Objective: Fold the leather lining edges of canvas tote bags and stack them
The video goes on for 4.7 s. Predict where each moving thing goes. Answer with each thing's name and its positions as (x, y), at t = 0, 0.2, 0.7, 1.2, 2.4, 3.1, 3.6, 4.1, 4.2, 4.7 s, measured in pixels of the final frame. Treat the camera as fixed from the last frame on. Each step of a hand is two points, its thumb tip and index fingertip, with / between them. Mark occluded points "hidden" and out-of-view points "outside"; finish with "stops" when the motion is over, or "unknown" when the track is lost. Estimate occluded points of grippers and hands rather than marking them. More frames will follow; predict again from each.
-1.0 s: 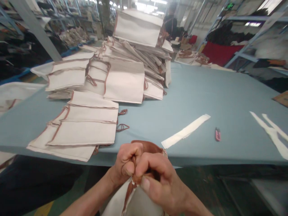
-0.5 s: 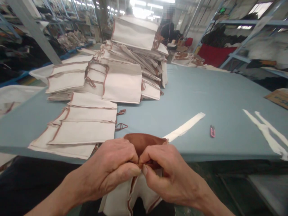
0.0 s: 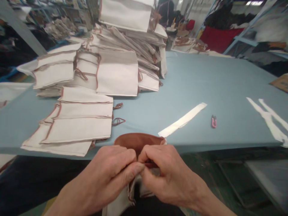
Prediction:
canvas tote bag with brown leather lining: (136, 183) (142, 180) (141, 166) (132, 171) (159, 178) (149, 180) (150, 180) (149, 182) (149, 182) (146, 183)
left hand: (139, 161)/(124, 178) (136, 159)/(118, 173) (121, 145)/(112, 162) (111, 150)/(101, 168) (140, 156)/(140, 166) (139, 157)/(126, 172) (135, 157)/(125, 173) (137, 157)/(120, 167) (136, 158)/(123, 169) (132, 167)/(128, 175)
right hand: (144, 169)/(146, 175) (135, 174)/(145, 171) (145, 145)/(144, 146) (156, 155)/(158, 157) (158, 159)/(157, 159) (142, 165)/(146, 163) (142, 160)/(146, 165) (144, 161)/(151, 167) (146, 161)/(151, 166) (146, 162)/(148, 172)

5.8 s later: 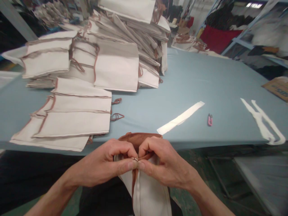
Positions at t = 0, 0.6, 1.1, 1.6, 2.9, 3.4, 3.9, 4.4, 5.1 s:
canvas tote bag with brown leather lining: (145, 181) (149, 178) (150, 181) (149, 184) (145, 184) (146, 179) (146, 180) (146, 182) (151, 184)
left hand: (138, 163)/(131, 172) (137, 156)/(133, 167) (140, 157)/(132, 169) (135, 162)/(128, 172) unknown
right hand: (136, 162)/(143, 163) (144, 152)/(145, 162) (151, 152)/(150, 164) (147, 156)/(145, 162) (138, 157)/(139, 163) (142, 163)/(142, 165) (141, 163)/(144, 166) (140, 165)/(142, 168) (147, 168)/(150, 175)

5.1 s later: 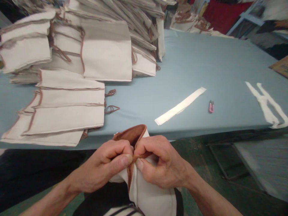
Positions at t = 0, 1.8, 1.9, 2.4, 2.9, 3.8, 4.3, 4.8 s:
canvas tote bag with brown leather lining: (144, 177) (142, 174) (144, 174) (144, 170) (158, 167) (148, 166) (142, 164) (143, 173)
left hand: (134, 155)/(119, 169) (120, 164)/(104, 181) (123, 165)/(106, 182) (115, 146)/(106, 160) (121, 153)/(120, 163) (134, 153)/(134, 166) (131, 151)/(127, 168) unknown
right hand: (141, 161)/(144, 167) (163, 126)/(152, 143) (165, 125)/(153, 143) (192, 142)/(167, 152) (193, 120)/(177, 141) (127, 166)/(153, 153) (136, 154)/(147, 156) (137, 163)/(154, 162)

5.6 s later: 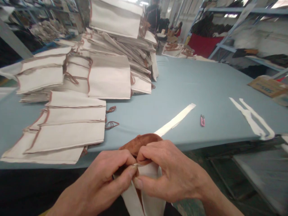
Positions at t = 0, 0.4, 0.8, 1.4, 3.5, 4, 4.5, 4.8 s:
canvas tote bag with brown leather lining: (143, 183) (141, 179) (140, 178) (141, 180) (118, 174) (119, 178) (135, 167) (143, 160)
left hand: (133, 166)/(129, 181) (133, 150)/(125, 164) (129, 149)/(122, 163) (130, 151)/(124, 164) unknown
right hand: (137, 176)/(149, 172) (131, 160)/(143, 156) (127, 159)/(140, 154) (128, 157)/(137, 156) (121, 183)/(132, 193) (134, 184)/(132, 181) (158, 142)/(161, 136) (157, 134)/(157, 138)

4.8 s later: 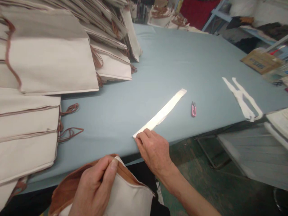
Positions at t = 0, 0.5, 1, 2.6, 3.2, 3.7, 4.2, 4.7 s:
canvas tote bag with brown leather lining: (110, 192) (114, 184) (116, 184) (111, 192) (111, 192) (111, 192) outside outside
single white strip: (160, 113) (161, 114) (159, 118) hidden (141, 106) (110, 162) (115, 187) (96, 187)
stack of white strips: (160, 114) (162, 114) (159, 119) (142, 129) (137, 134) (144, 129) stops
left hand: (119, 159)/(117, 178) (133, 146)/(135, 135) (126, 146)/(127, 139) (116, 158)/(123, 144) (112, 155)/(126, 150) (114, 162)/(125, 143) outside (80, 206)/outside
right hand: (137, 137)/(138, 142) (145, 129)/(145, 137) (147, 134)/(144, 139) unknown

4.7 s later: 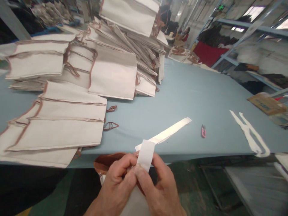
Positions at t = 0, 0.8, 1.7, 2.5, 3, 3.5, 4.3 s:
canvas tote bag with brown leather lining: (130, 192) hidden (124, 203) (127, 198) (125, 194) (120, 184) (114, 185)
single white strip: (145, 157) (134, 160) (138, 177) (139, 203) (138, 189) (138, 202) (137, 178)
right hand: (138, 169)/(138, 156) (134, 157)/(132, 173) (128, 177)/(131, 170) (136, 162)/(129, 200) (142, 170)/(128, 191) (138, 171)/(138, 207) (137, 172)/(139, 184)

